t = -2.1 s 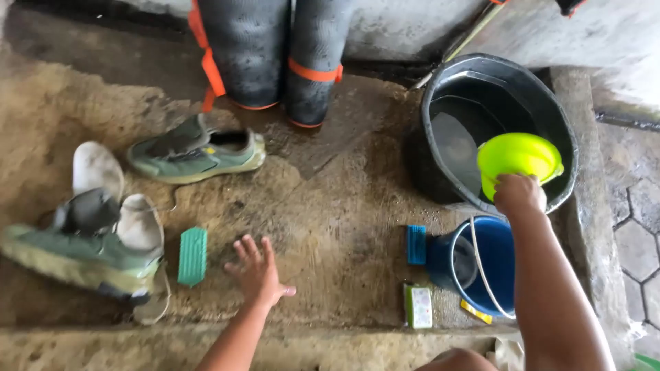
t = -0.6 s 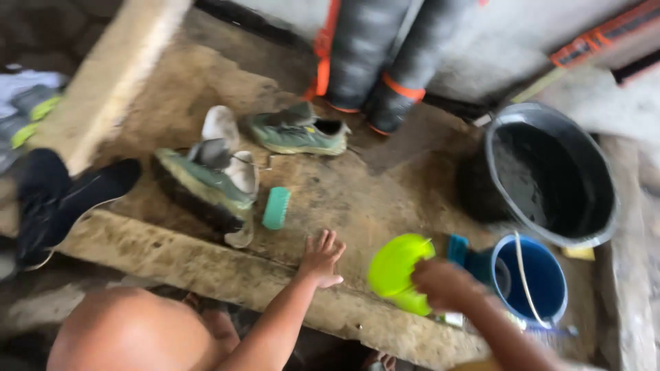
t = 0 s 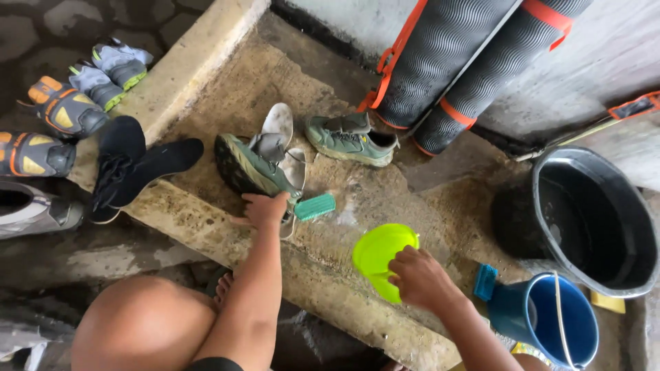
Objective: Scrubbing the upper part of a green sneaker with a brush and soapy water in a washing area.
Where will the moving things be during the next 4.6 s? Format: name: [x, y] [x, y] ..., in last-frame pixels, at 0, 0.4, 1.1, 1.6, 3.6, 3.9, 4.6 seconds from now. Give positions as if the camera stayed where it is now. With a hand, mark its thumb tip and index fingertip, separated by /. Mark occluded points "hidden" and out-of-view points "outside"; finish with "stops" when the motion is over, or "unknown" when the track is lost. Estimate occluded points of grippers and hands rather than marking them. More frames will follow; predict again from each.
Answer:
small lime green pail: [386, 258] [371, 232] [419, 265] [431, 275] hidden [418, 250] [425, 259]
green sneaker: [258, 168] [309, 172] [302, 186] [291, 181] hidden [273, 174] [273, 174]
left hand: [287, 192]/[241, 196] [333, 208]/[307, 181] [276, 200]/[281, 209] [256, 209]/[271, 209] [368, 199]/[387, 193] [402, 233]/[412, 195] [382, 241]/[385, 229]
right hand: [387, 282]/[392, 276] [373, 241]/[372, 236] [407, 260]/[415, 251] [419, 259]/[429, 253] outside outside [454, 277]/[470, 264]

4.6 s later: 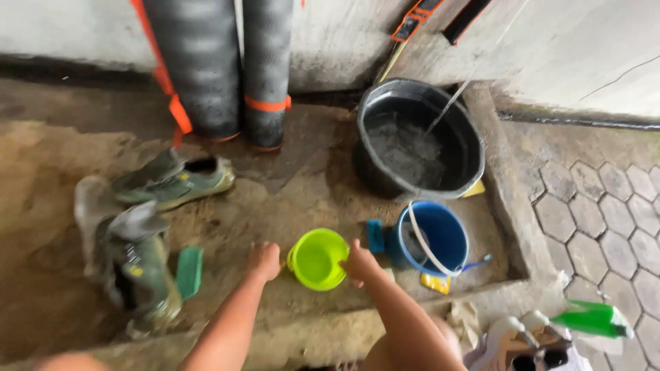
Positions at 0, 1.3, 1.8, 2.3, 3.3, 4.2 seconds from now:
small lime green pail: [319, 259] [377, 181] [430, 163] [390, 170] [340, 269] [361, 302]
green sneaker: [139, 270] [249, 227] [241, 259] [241, 256] stops
left hand: [277, 262]/[275, 249] [261, 284]/[260, 268] [271, 285]/[246, 270] [265, 285]/[247, 272] [316, 346]/[309, 322] [327, 335]/[316, 302]
right hand: [342, 267]/[352, 244] [391, 211]/[409, 203] [442, 175]/[450, 144] [399, 169]/[405, 168] [362, 271]/[353, 243] [382, 307]/[372, 274]

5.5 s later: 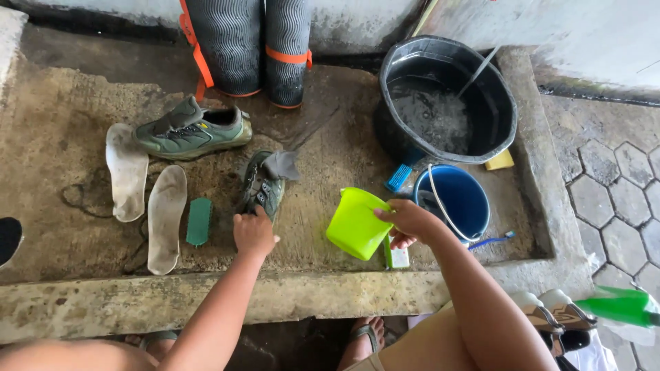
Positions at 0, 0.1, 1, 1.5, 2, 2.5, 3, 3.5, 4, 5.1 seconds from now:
small lime green pail: [359, 223] [362, 202] [442, 119] [426, 95] [356, 193] [373, 214] [359, 224] stops
green sneaker: [263, 188] [264, 186] [275, 202] [281, 196] [286, 231] [296, 221] [265, 233] [279, 212] [267, 216] [271, 216]
blue scrub brush: [399, 177] [399, 177] [399, 177] [399, 177] [399, 177] [399, 177] [399, 177] [399, 177] [398, 169] [454, 203]
left hand: [274, 234]/[260, 211] [271, 231]/[266, 212] [289, 223]/[276, 212] [290, 220]/[283, 207] [297, 247]/[301, 235] [285, 225]/[278, 229] [242, 218]/[234, 237] [275, 213]/[258, 220] [262, 228]/[246, 228] [266, 219]/[253, 232]
right hand: [376, 210]/[390, 207] [387, 193]/[395, 193] [443, 127]/[453, 106] [439, 118]/[455, 98] [384, 198]/[400, 176] [389, 229]/[411, 217] [394, 248]/[402, 245] [391, 237]/[396, 235] [379, 186]/[387, 175] [447, 224]/[462, 208]

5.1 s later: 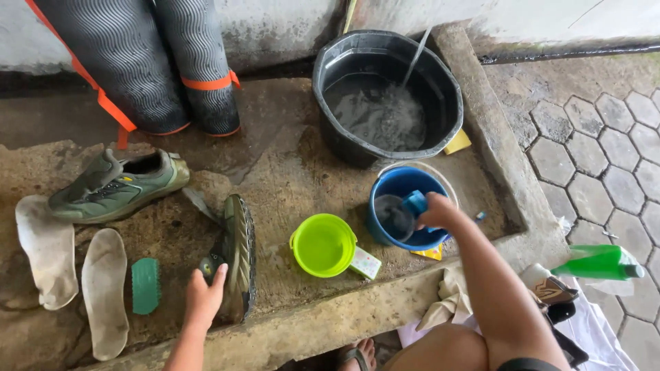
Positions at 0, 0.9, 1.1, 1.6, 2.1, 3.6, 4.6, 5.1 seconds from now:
green sneaker: [231, 258] [250, 251] [235, 261] [217, 289] [200, 289] [222, 297] [213, 308] [221, 310]
blue scrub brush: [416, 204] [383, 196] [283, 239] [236, 292] [217, 294] [212, 336] [198, 344] [204, 301]
left hand: [224, 265]/[214, 280] [236, 243]/[242, 251] [228, 256]/[246, 256] [222, 273]/[250, 273] [195, 279]/[227, 270] [198, 299]/[221, 308] [165, 305]/[204, 306] [178, 290]/[206, 293]
right hand: [416, 224]/[428, 202] [373, 199]/[382, 187] [290, 251]/[298, 230] [248, 296]/[239, 269] [243, 296]/[229, 272] [232, 339]/[220, 309] [224, 341]/[209, 312] [223, 311]/[217, 280]

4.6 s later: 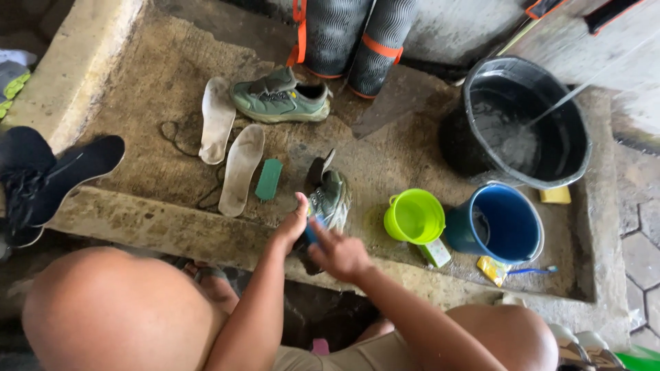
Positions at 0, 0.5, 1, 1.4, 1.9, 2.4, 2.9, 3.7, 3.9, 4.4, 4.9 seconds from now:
green sneaker: [326, 214] [328, 220] [331, 221] [332, 220] [326, 211] [328, 217] [332, 211] [327, 228] [330, 224] [329, 228] [328, 231]
blue scrub brush: [311, 232] [325, 206] [336, 191] [331, 200] [327, 234] [343, 215] [331, 226] [336, 221] [365, 218] [360, 200] [332, 213]
left hand: [305, 191]/[312, 213] [313, 186]/[317, 204] [310, 185]/[323, 209] [312, 189]/[331, 202] [314, 197]/[314, 201] [329, 202]/[315, 202] [322, 195]/[322, 201] [340, 204]/[332, 213] [331, 195]/[328, 207] [328, 193]/[332, 217] [324, 191]/[337, 218]
right hand: [318, 245]/[317, 217] [325, 223]/[328, 199] [331, 205]/[338, 189] [329, 213]/[338, 194] [328, 239]/[332, 214] [335, 225]/[345, 205] [333, 241]/[335, 213] [339, 231]/[343, 210] [360, 224]/[367, 215] [351, 208]/[362, 196] [328, 225]/[339, 206]

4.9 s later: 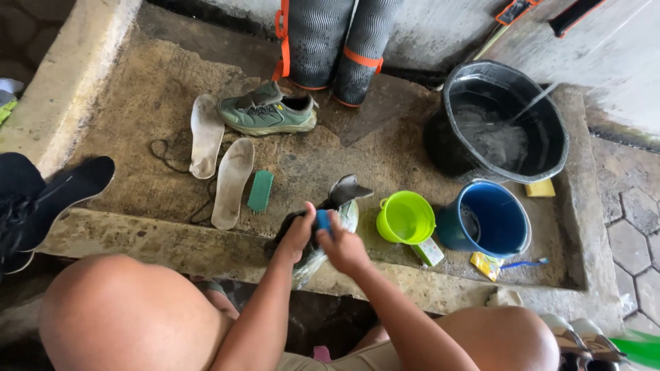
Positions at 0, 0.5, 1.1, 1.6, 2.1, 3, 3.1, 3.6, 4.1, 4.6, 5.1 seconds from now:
green sneaker: [320, 239] [316, 233] [317, 235] [317, 243] [317, 243] [327, 235] [325, 235] [331, 227] [321, 235] stops
blue scrub brush: [323, 221] [338, 220] [350, 196] [333, 219] [314, 221] [472, 225] [454, 225] [457, 179] [346, 209] [321, 226] [357, 209]
left hand: [314, 199]/[328, 226] [315, 207]/[317, 220] [328, 224]/[320, 218] [329, 241]/[318, 197] [327, 243]/[320, 196] [333, 240]/[313, 238] [330, 244]/[307, 238] [331, 240]/[320, 232] [332, 243]/[327, 234] [331, 245]/[328, 229] [332, 247]/[329, 236]
right hand: [319, 233]/[329, 214] [322, 233]/[340, 214] [349, 211]/[358, 190] [335, 233]/[329, 211] [327, 232]/[318, 216] [469, 231]/[483, 229] [458, 232]/[462, 231] [453, 190]/[454, 178] [347, 222]/[339, 206] [336, 234]/[321, 224] [360, 219]/[351, 205]

